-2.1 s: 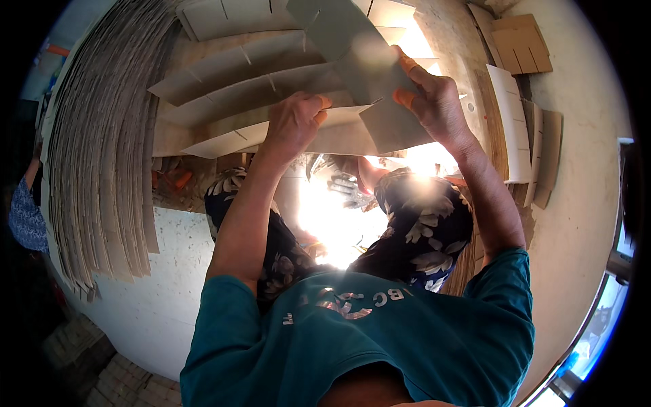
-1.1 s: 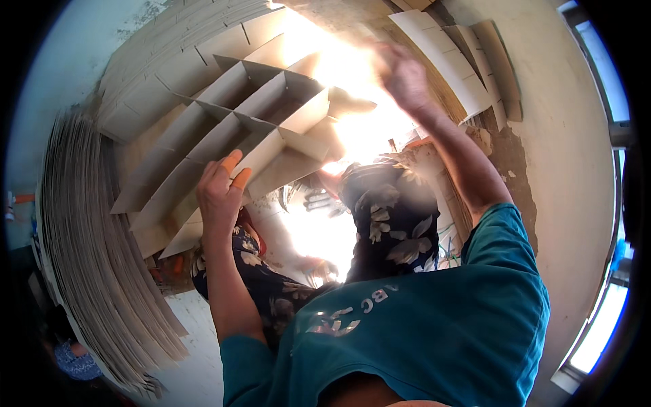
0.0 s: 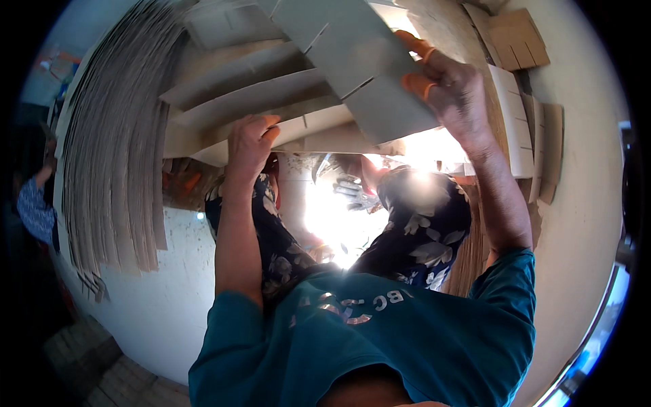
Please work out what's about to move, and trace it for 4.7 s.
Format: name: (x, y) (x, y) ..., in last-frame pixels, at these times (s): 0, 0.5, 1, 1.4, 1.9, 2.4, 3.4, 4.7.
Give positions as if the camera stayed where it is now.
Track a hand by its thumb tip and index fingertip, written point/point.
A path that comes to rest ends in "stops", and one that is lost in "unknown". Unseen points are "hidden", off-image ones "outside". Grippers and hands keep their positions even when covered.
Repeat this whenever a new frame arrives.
cardboard divider grid: (270, 94) (249, 106) (266, 100) (290, 87) (336, 83) (334, 87) (265, 110) (249, 93)
short slotted cardboard strip: (345, 79) (345, 79) (345, 79) (345, 79) (345, 79) (345, 79) hidden (322, 57)
short slotted cardboard strip: (351, 56) (287, 73) (280, 88) (281, 88) (294, 94) (294, 94) hidden (267, 77)
short slotted cardboard strip: (512, 120) (512, 120) (512, 120) (512, 120) (512, 120) (525, 112) (225, 97) (218, 101)
left hand: (277, 130)/(275, 119) (279, 127)/(279, 115) (283, 124)/(284, 113) (282, 124)/(284, 113) (270, 129)/(266, 105) (263, 127)/(256, 106) (235, 135)/(233, 128) (256, 118)/(237, 78)
right hand: (419, 82)/(417, 73) (348, 83)/(344, 75) (324, 100)/(310, 90) (329, 110)/(320, 91) (502, 147)/(520, 141) (517, 145)/(523, 135) (281, 93)/(253, 63) (268, 132)/(263, 123)

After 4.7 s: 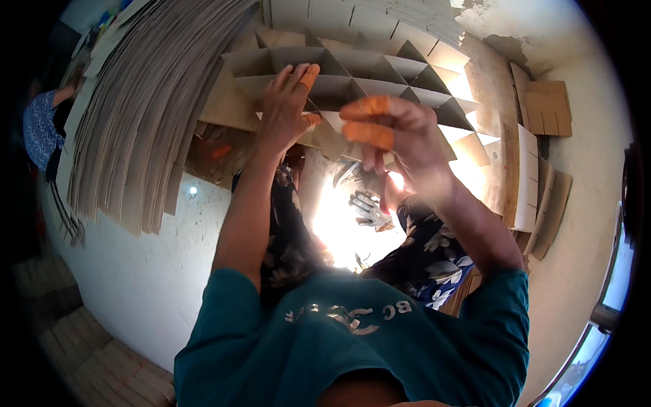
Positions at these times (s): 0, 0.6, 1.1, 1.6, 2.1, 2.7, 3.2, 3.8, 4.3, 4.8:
cardboard divider grid: (351, 86) (391, 75) (386, 36) (79, 40) (119, 49) stops
short slotted cardboard strip: (527, 178) (527, 178) (527, 178) (527, 178) (527, 178) (527, 178) (527, 178) (527, 178) (525, 176) (544, 165)
left hand: (316, 110)/(314, 67) (351, 65)/(362, 38) (366, 39)/(376, 35) (79, 63)/(76, 58) (352, 101)/(353, 60) (422, 147)/(433, 118) (409, 138)/(429, 114) (406, 120)/(410, 104) (324, 148)/(320, 137) (338, 148)/(335, 137)
right hand: (356, 127)/(348, 117) (436, 151)/(400, 146) (469, 141)/(445, 124) (441, 127)/(416, 120) (462, 115)/(396, 90) (454, 139)/(377, 104) (454, 172)/(391, 101) (506, 167)/(486, 108) (507, 208)/(523, 209) (522, 200)/(531, 189)

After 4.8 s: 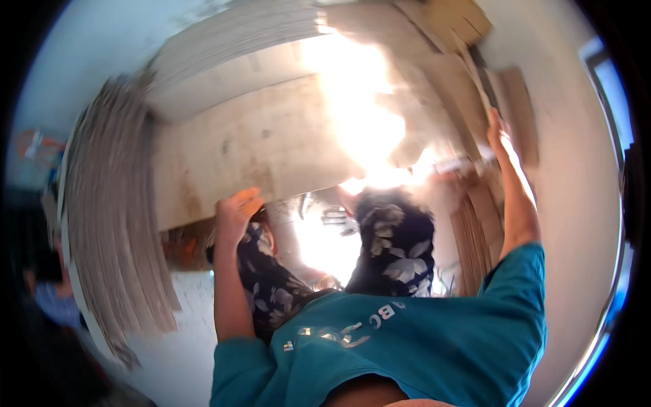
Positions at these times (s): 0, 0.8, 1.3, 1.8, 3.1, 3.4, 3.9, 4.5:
short slotted cardboard strip: (474, 76) (261, 31) (327, 36) (331, 42) (322, 50) stops
long slotted cardboard strip: (244, 76) (244, 76) (233, 79) (243, 79) (288, 121) (292, 130) (290, 137) (294, 138)
left hand: (256, 205)/(251, 195) (234, 158)/(221, 136) (269, 67)/(262, 43) (262, 58)/(265, 48) (288, 90)/(280, 73) (268, 61)/(261, 46) (261, 62)/(262, 54) (272, 62)/(277, 54)
right hand: (473, 123)/(476, 107) (319, 74)/(310, 28) (347, 65)/(355, 30) (346, 68)/(360, 35) (342, 87)/(345, 60) (342, 87)/(343, 57) (349, 93)/(338, 60) (345, 94)/(342, 62)

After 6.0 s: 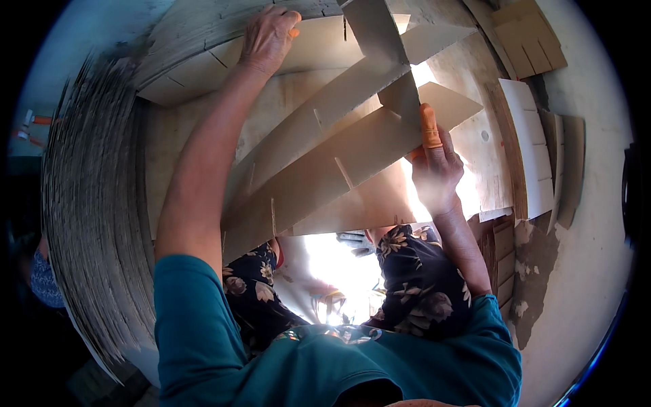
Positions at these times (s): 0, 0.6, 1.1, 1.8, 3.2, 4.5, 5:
short slotted cardboard strip: (384, 49) (396, 51) (390, 56) (394, 60) (397, 129) stops
long slotted cardboard strip: (336, 168) (344, 170) (342, 175) (345, 180) (342, 202) (310, 220) (310, 217)
long slotted cardboard strip: (320, 110) (329, 119) (324, 125) (326, 124) (281, 144) stops
long slotted cardboard strip: (270, 51) (272, 57) (268, 53) (274, 48) (251, 121) stops
short slotted cardboard strip: (529, 147) (529, 147) (529, 147) (529, 147) (543, 161) (360, 160) (375, 164)
left hand: (293, 30)/(294, 19) (301, 47)/(300, 41) (299, 35)/(307, 17) (311, 28)/(319, 17) (279, 245)/(268, 220) (295, 232)/(299, 222) (293, 231)/(297, 218)
right hand: (420, 138)/(428, 104) (421, 142)/(436, 111) (421, 147)/(434, 117) (428, 152)/(434, 118) (512, 176)/(530, 159) (464, 220)/(458, 191) (448, 213)/(457, 148)

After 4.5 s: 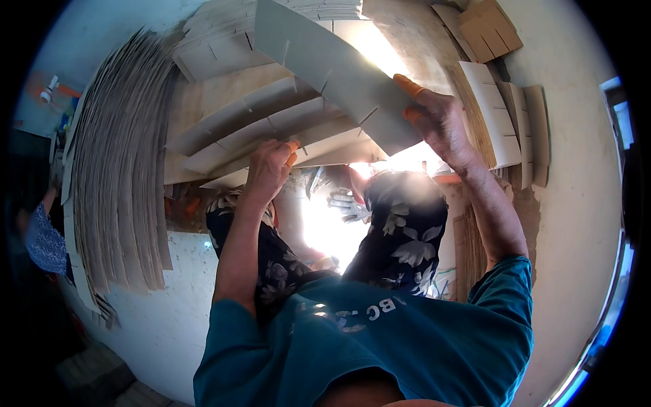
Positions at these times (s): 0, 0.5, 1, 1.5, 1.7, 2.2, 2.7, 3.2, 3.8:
long slotted cardboard strip: (254, 107) (254, 107) (254, 107) (260, 106) (261, 105) (265, 99) (266, 98) (269, 94) (270, 83)
short slotted cardboard strip: (336, 73) (344, 76) (335, 82) (331, 86) (329, 83) (321, 88) (321, 88) (306, 84) (306, 84)
left hand: (293, 155)/(298, 144) (292, 156)/(296, 143) (300, 151)/(297, 137) (266, 90)/(262, 87) (268, 89)/(262, 89) (267, 85)/(268, 79) (269, 86)/(270, 77) (287, 78)/(292, 54) (261, 127)/(257, 99)
right hand: (411, 117)/(401, 95) (397, 109)/(392, 66) (391, 121)/(384, 84) (394, 125)/(389, 90) (394, 128)/(388, 93) (381, 135)/(364, 100) (378, 140)/(366, 105) (397, 120)/(399, 96) (483, 152)/(488, 148)

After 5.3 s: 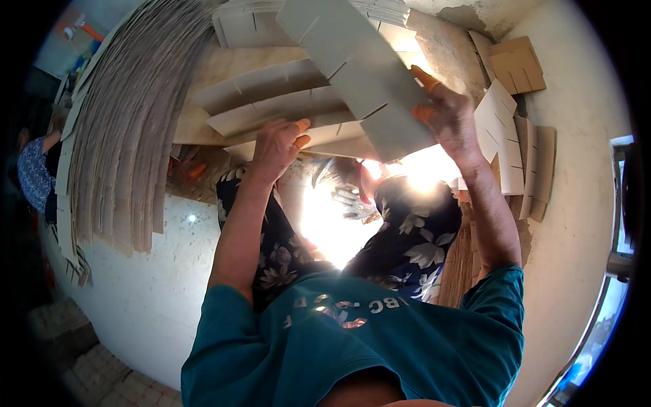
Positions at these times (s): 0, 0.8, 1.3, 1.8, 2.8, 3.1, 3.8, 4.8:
long slotted cardboard strip: (300, 105) (300, 105) (300, 105) (300, 105) (300, 105) (305, 97) (310, 98) (334, 92)
long slotted cardboard strip: (285, 77) (285, 77) (285, 77) (285, 77) (285, 77) (285, 77) (285, 77) (336, 59)
short slotted cardboard strip: (356, 73) (313, 86) (309, 82) (312, 84) (311, 81) (312, 79) (314, 94) (308, 103)
short slotted cardboard strip: (494, 120) (494, 120) (494, 120) (494, 120) (494, 120) (494, 120) (494, 120) (501, 101)
left hand: (305, 138)/(306, 125) (314, 131)/(315, 123) (310, 129)/(312, 120) (309, 132)/(312, 123) (304, 126)/(306, 115) (284, 97)/(286, 83) (280, 98)/(283, 88) (272, 95)/(264, 76)
right hand: (422, 109)/(417, 88) (363, 117)/(344, 86) (358, 122)/(352, 111) (355, 129)/(341, 96) (354, 131)/(340, 101) (354, 132)/(342, 94) (350, 141)/(335, 114) (484, 115)/(492, 106)

